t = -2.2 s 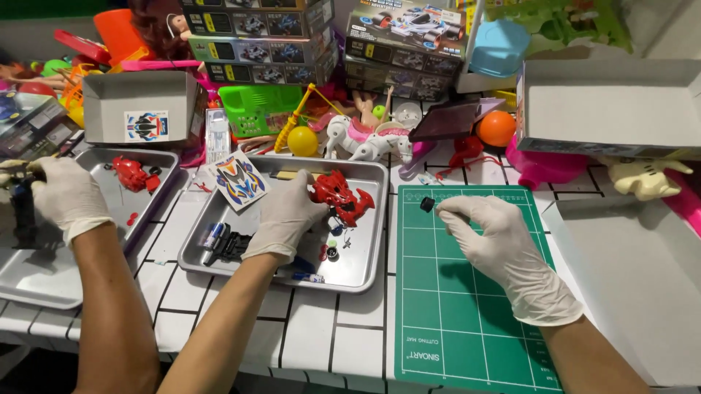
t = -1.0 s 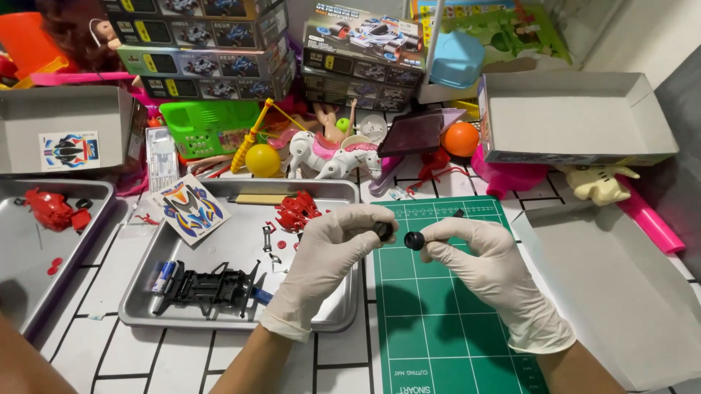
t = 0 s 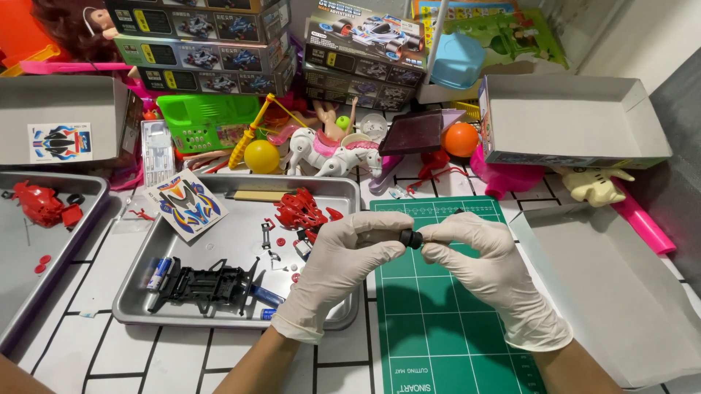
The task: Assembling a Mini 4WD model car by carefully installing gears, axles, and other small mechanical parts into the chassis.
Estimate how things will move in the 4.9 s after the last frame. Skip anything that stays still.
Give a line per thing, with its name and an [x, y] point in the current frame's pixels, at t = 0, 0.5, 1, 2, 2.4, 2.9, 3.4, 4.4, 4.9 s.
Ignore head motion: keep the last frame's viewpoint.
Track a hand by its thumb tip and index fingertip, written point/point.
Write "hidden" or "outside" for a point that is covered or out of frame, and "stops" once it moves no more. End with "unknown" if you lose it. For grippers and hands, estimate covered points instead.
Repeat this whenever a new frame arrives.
left hand: [407, 246]/[407, 216] [411, 258]/[406, 228] [413, 254]/[405, 226] [413, 253]/[407, 231] [413, 250]/[407, 228] [419, 256]/[411, 227] [415, 256]/[409, 229] stops

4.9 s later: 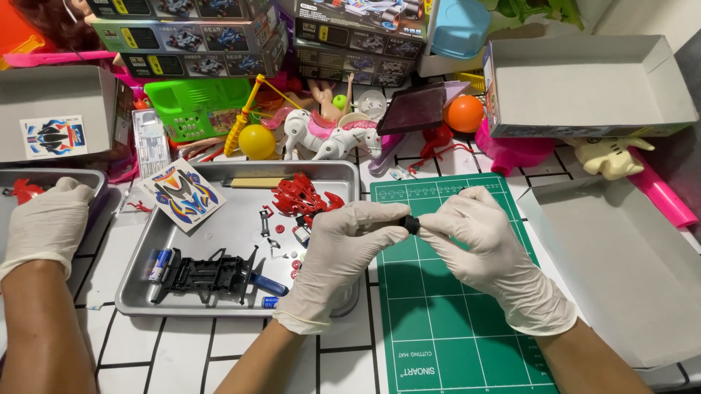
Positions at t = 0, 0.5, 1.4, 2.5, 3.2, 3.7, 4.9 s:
black wheel on metal axle: [413, 225] [411, 231] [410, 232] [413, 229] [410, 209] [472, 180] [468, 189]
black rubber tire: [409, 223] [408, 229] [408, 232] [412, 229] [408, 209] [472, 180] [467, 188]
left hand: [412, 235]/[403, 206] [412, 238]/[401, 213] [413, 240]/[403, 215] [415, 239]/[406, 214] [411, 222]/[401, 195] [357, 187]/[358, 172] [269, 167]/[281, 183]
right hand: [419, 223]/[409, 225] [420, 227]/[407, 235] [415, 226]/[400, 231] [419, 225]/[411, 237] [431, 207]/[434, 207] [499, 196]/[493, 191] [475, 195]/[470, 166]

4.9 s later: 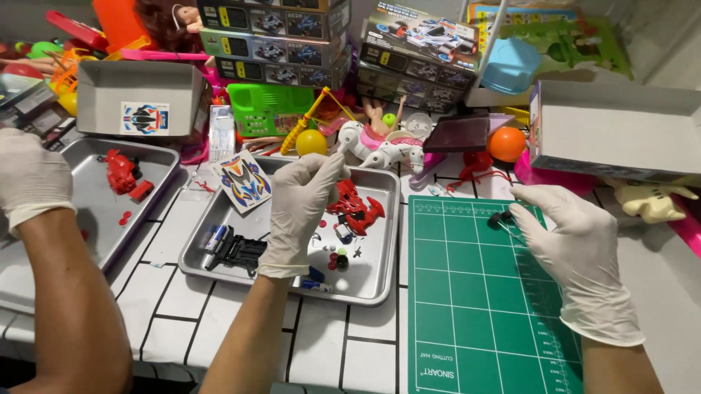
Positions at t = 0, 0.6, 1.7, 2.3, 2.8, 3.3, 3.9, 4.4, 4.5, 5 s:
black car chassis: [241, 252] [267, 257] [309, 186] [301, 168] [286, 166] [269, 161] [268, 161] [282, 186] [287, 193] [293, 203]
left hand: [341, 159]/[347, 176] [242, 259]/[271, 234] [300, 178]/[307, 131] [284, 162]/[289, 153] [267, 159]/[279, 152] [251, 156]/[256, 156] [244, 153]/[248, 154] [283, 174]/[280, 151] [285, 186]/[284, 160] [291, 195]/[289, 163]
right hand: [517, 212]/[516, 185] [498, 220]/[497, 191] [499, 222]/[497, 195] [482, 221]/[479, 197] [439, 241]/[431, 222] [344, 242]/[336, 242] [332, 244]/[332, 243] [368, 219]/[351, 210] [375, 219]/[360, 210] [337, 235]/[339, 230]

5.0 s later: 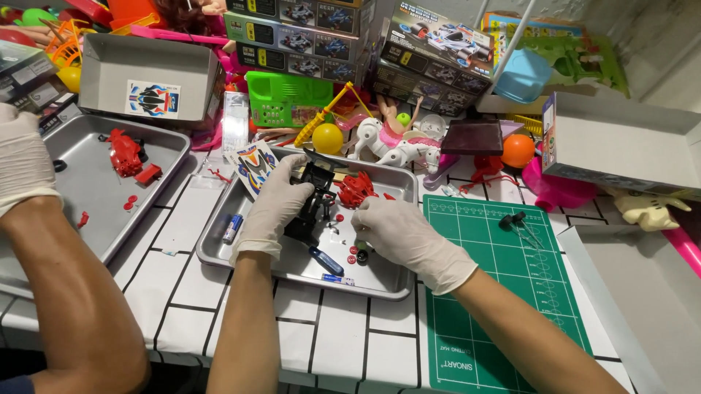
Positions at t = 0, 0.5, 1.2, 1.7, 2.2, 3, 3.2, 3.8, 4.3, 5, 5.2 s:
black car chassis: [311, 199] [309, 209] [305, 219] stops
small silver and blue motor: hidden hidden [492, 222] [484, 209] [452, 214] [468, 243] [468, 240] [466, 239] [462, 240] [458, 234] [456, 234]
left hand: [312, 192]/[309, 160] [311, 188]/[309, 166] [446, 226]/[455, 176] [490, 222]/[499, 191] [454, 221]/[455, 198] [471, 255]/[473, 232] [470, 253]/[475, 232] [471, 256]/[467, 225] [465, 254]/[466, 229] [462, 245]/[466, 226] [458, 244]/[466, 228]
right hand: [357, 235]/[358, 229] [354, 232]/[359, 230] [506, 214]/[494, 207] [498, 214]/[491, 207] [510, 238]/[506, 223] [503, 252]/[511, 235] [500, 247]/[512, 229] [502, 245]/[510, 226] [497, 244]/[506, 226] [490, 240]/[496, 223] [487, 238]/[490, 223]

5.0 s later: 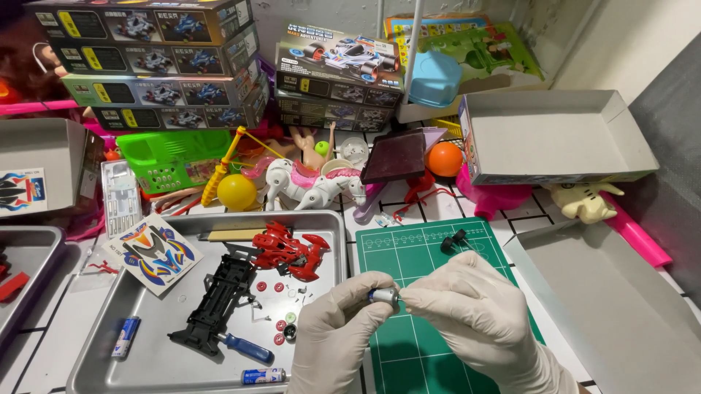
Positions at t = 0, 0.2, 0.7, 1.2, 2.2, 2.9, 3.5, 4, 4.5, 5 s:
right hand: [408, 313]/[404, 298] [407, 307]/[400, 296] [402, 300]/[399, 294] [404, 305]/[403, 291] [415, 308]/[414, 292] [409, 316]/[416, 293] [407, 322]/[413, 303] [402, 310]/[407, 303] stops

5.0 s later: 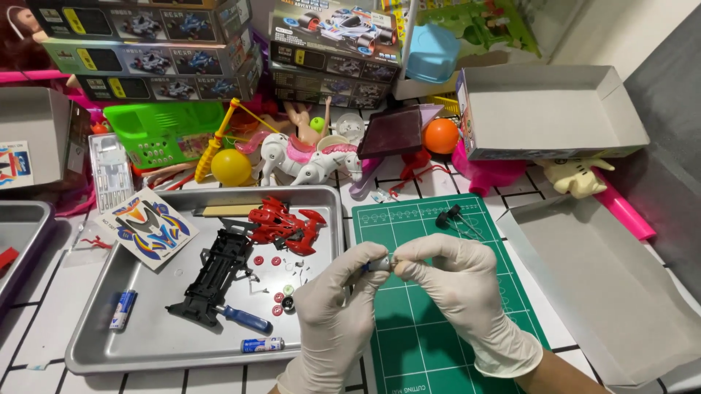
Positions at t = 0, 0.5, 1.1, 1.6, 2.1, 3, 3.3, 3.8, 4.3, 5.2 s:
tiny white pinion gear: hidden [395, 259] [400, 260] [397, 260] [393, 260] [398, 257] [397, 260] [413, 249] [404, 257] [408, 260]
right hand: [397, 272]/[400, 263] [401, 271]/[401, 255] [401, 272]/[403, 255] [402, 265]/[399, 256] [400, 269]/[396, 256] [399, 264]/[399, 249] [399, 280]/[396, 253] [414, 267]/[415, 240] [409, 277]/[409, 257] [417, 267]/[414, 251]

